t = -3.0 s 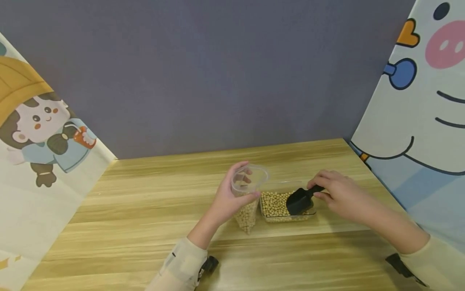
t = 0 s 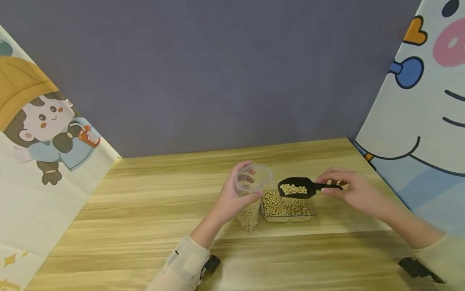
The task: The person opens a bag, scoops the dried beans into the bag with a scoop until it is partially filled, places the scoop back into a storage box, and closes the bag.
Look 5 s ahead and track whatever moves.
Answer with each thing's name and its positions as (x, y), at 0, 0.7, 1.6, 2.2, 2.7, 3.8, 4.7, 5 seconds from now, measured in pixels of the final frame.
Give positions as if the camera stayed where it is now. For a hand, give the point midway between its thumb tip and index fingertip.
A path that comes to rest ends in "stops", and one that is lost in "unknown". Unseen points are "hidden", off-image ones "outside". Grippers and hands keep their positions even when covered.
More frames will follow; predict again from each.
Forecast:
black plastic scoop: (303, 188) (284, 166) (309, 183) (294, 193) (285, 198) (299, 187) (274, 162) (275, 160)
right hand: (322, 187) (299, 160) (322, 178) (307, 192) (299, 201) (317, 188) (290, 156) (292, 153)

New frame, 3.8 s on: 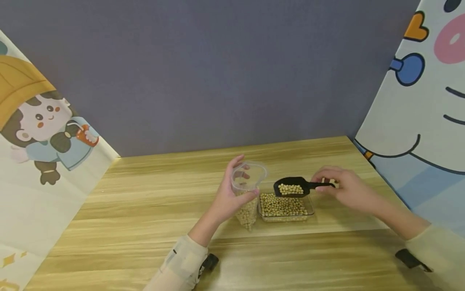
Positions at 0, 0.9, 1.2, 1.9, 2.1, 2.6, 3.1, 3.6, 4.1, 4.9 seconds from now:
clear zip bag of beans: (248, 200) (247, 201) (247, 201) (243, 201) (243, 201) (242, 201) (241, 204) (245, 203) (244, 210) (248, 213)
black plastic scoop: (298, 187) (270, 164) (272, 163) (285, 215) (283, 214) (305, 202) (309, 205) (292, 221) stops
clear storage box of beans: (286, 205) (286, 205) (286, 205) (286, 205) (286, 205) (308, 201) (311, 200) (301, 209) stops
left hand: (253, 174) (254, 175) (254, 174) (245, 177) (244, 177) (245, 177) (244, 177) (247, 175) (246, 186) (227, 194)
right hand: (317, 187) (289, 155) (291, 152) (298, 200) (297, 205) (321, 200) (323, 195) (313, 197) (248, 202) (272, 194)

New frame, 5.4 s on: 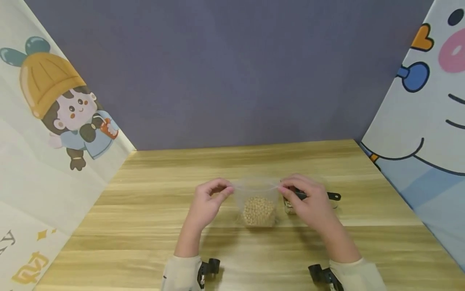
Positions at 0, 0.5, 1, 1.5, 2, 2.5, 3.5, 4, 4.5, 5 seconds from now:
left hand: (237, 190) (234, 191) (236, 190) (240, 192) (248, 196) (253, 196) (253, 197) (249, 200) (244, 194) (242, 193)
right hand: (282, 191) (283, 192) (279, 192) (279, 194) (277, 196) (273, 199) (255, 198) (251, 199) (252, 196) (250, 193)

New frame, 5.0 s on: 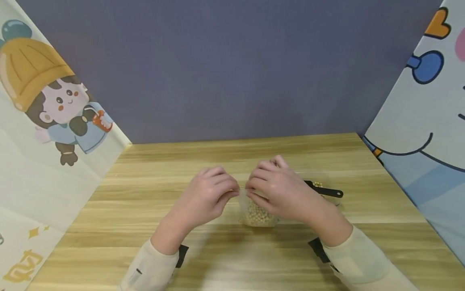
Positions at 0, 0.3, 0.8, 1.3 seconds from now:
right hand: (248, 193) (246, 194) (245, 195) (273, 198)

